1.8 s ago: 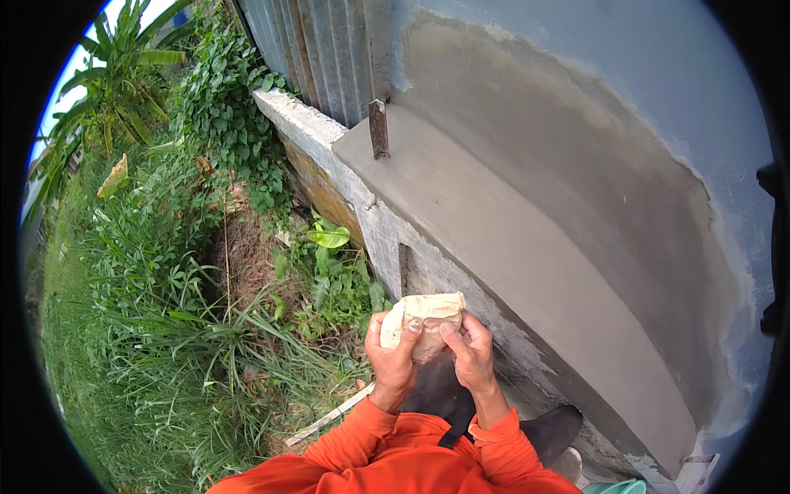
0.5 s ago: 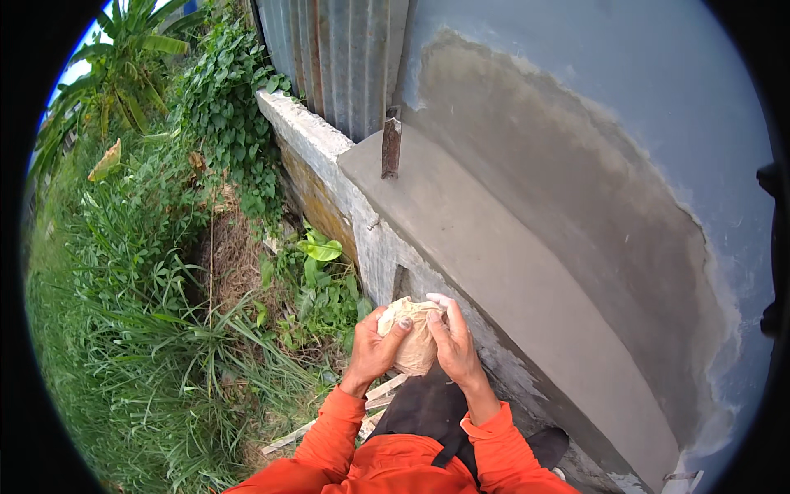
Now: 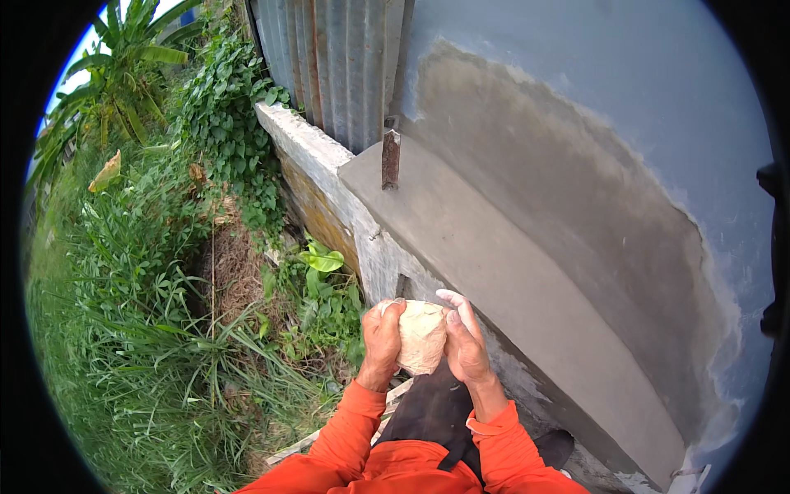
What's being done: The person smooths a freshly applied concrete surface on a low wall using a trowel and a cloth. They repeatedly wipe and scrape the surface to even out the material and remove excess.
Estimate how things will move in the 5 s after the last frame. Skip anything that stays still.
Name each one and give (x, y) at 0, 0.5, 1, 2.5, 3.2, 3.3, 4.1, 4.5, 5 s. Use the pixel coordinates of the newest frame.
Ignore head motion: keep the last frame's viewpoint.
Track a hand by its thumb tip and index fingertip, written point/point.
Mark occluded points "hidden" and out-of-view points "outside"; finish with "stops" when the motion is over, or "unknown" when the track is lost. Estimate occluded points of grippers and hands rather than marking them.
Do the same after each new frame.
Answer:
crumpled beige cloth: (420, 333) (457, 322) (572, 313) (457, 228) (416, 202) (436, 205) (442, 182) (428, 144) (379, 154)
left hand: (403, 304)/(410, 313) (424, 279)/(419, 279) (414, 135)/(400, 129) (412, 135)/(403, 142) (413, 135)/(403, 142) (413, 135)/(403, 141) (411, 139)/(402, 147) (411, 135)/(404, 144) (414, 136)/(409, 142)
right hand: (440, 317)/(435, 296) (474, 331)/(475, 301) (551, 325)/(569, 305) (445, 249)/(449, 232) (416, 228)/(413, 209) (425, 227)/(425, 210) (436, 200)/(436, 175) (406, 169)/(397, 154) (405, 177)/(396, 161)

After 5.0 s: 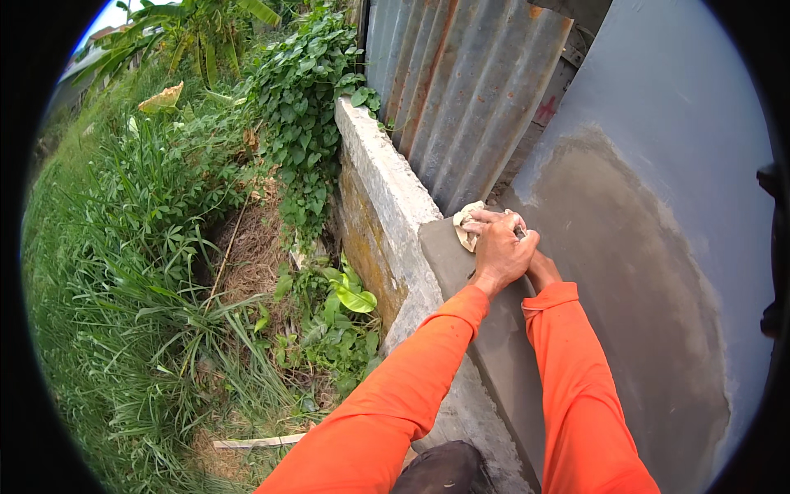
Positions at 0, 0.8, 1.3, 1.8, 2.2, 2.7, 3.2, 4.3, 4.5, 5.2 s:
crumpled beige cloth: (470, 225) (536, 247) (571, 381) (579, 411) (538, 375) (575, 388) (610, 489) outside hidden hidden
left hand: (529, 231)/(519, 235) (525, 228)/(517, 234) (520, 228)/(510, 236) (513, 221)/(504, 229) (508, 212)/(499, 217) (499, 204)/(492, 210) (498, 196)/(488, 204) (493, 187)/(487, 194) (493, 188)/(488, 195) (499, 193)/(492, 200)
right hand: (491, 264)/(487, 240) (494, 266)/(492, 245) (555, 399)/(557, 373) (556, 424)/(570, 403) (515, 403)/(532, 381) (551, 399)/(571, 385) outside/(605, 483) outside unknown

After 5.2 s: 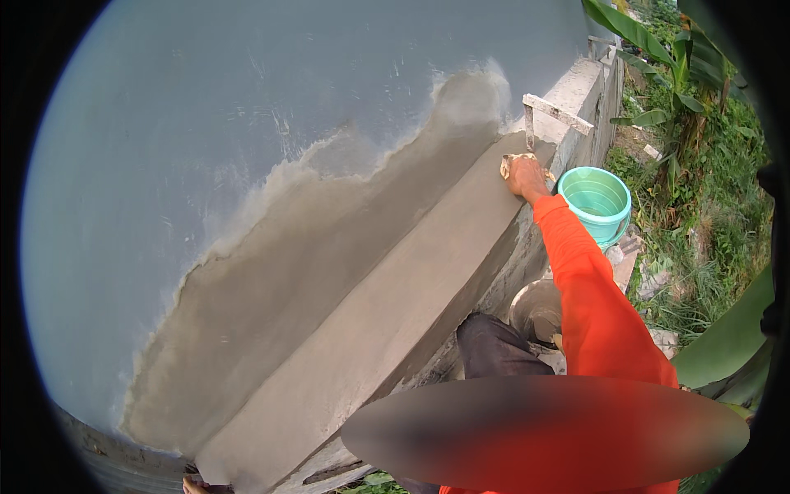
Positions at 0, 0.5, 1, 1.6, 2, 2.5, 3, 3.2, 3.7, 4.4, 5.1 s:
crumpled beige cloth: (513, 167) (512, 158) (486, 174) (330, 375) (411, 295) (420, 281) (507, 200) (534, 260) (485, 288) (490, 284) (464, 343)
right hand: (501, 180)/(502, 177) (506, 165)/(509, 159) (479, 183)/(483, 172) (350, 391)/(329, 381) (415, 319)/(405, 298) (434, 301)/(416, 291) (517, 214)/(519, 190) (534, 248)/(543, 238) (480, 288)/(496, 277) (489, 284)/(498, 276) (473, 324)/(469, 317)

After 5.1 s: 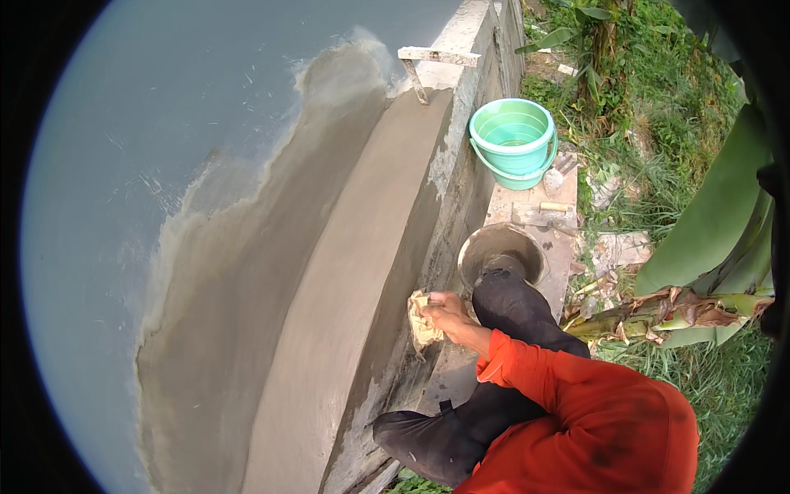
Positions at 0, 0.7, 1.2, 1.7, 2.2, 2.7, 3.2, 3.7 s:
crumpled beige cloth: (423, 320) (456, 206) (454, 222) (436, 258) (392, 436) (368, 428) (364, 417) (373, 432)
right hand: (425, 298)/(419, 292) (450, 208)/(447, 207) (452, 220)/(448, 219) (433, 254)/(430, 245) (388, 425)/(386, 409) (369, 417)/(373, 399) (367, 408)/(374, 391) (373, 415)/(378, 396)

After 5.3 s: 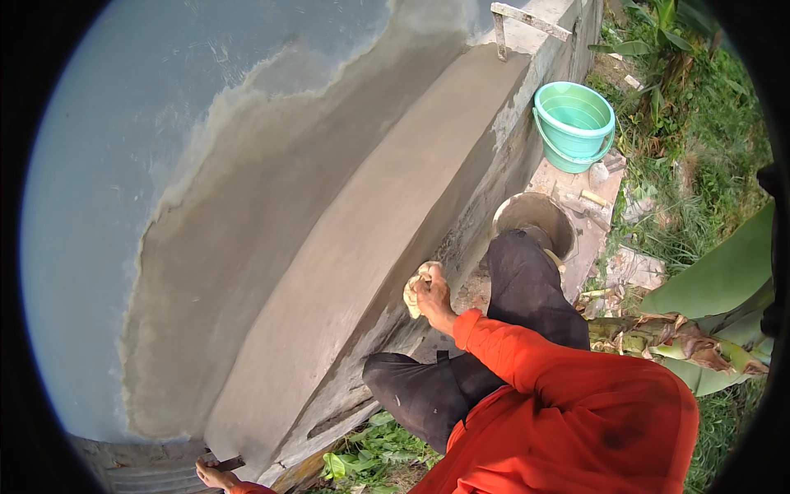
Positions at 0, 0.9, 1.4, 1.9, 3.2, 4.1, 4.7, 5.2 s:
crumpled beige cloth: (418, 290) (483, 193) (466, 224) (483, 193) (433, 240) (393, 323) (494, 170) (436, 263)
left hand: (194, 457)/(198, 458) (200, 459)/(202, 457) (199, 459)/(201, 458) (197, 457)/(200, 458) (201, 457)/(206, 462) (201, 458)/(206, 462) (194, 455)/(198, 457) (195, 422)/(199, 424)
right hand: (418, 273)/(423, 267) (490, 179)/(490, 173) (465, 213)/(464, 208) (487, 182)/(487, 176) (434, 239)/(442, 228) (388, 329)/(394, 317) (493, 167)/(499, 156) (434, 270)/(440, 259)

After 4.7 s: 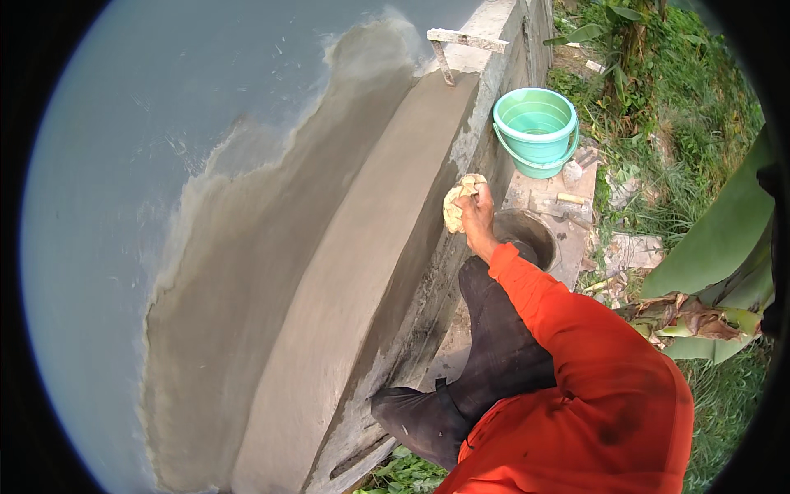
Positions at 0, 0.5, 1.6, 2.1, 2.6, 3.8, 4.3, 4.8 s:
crumpled beige cloth: (460, 203) (421, 303) (451, 198) (446, 248) (397, 382) (393, 200) (330, 360) (452, 181)
left hand: outside (220, 477)/(224, 478) outside stops
right hand: (459, 200)/(463, 187) (420, 310)/(424, 298) (449, 197)/(449, 186) (447, 249)/(447, 238) (404, 388)/(405, 377) (419, 212)/(399, 208) (367, 360)/(350, 362) (451, 185)/(454, 168)

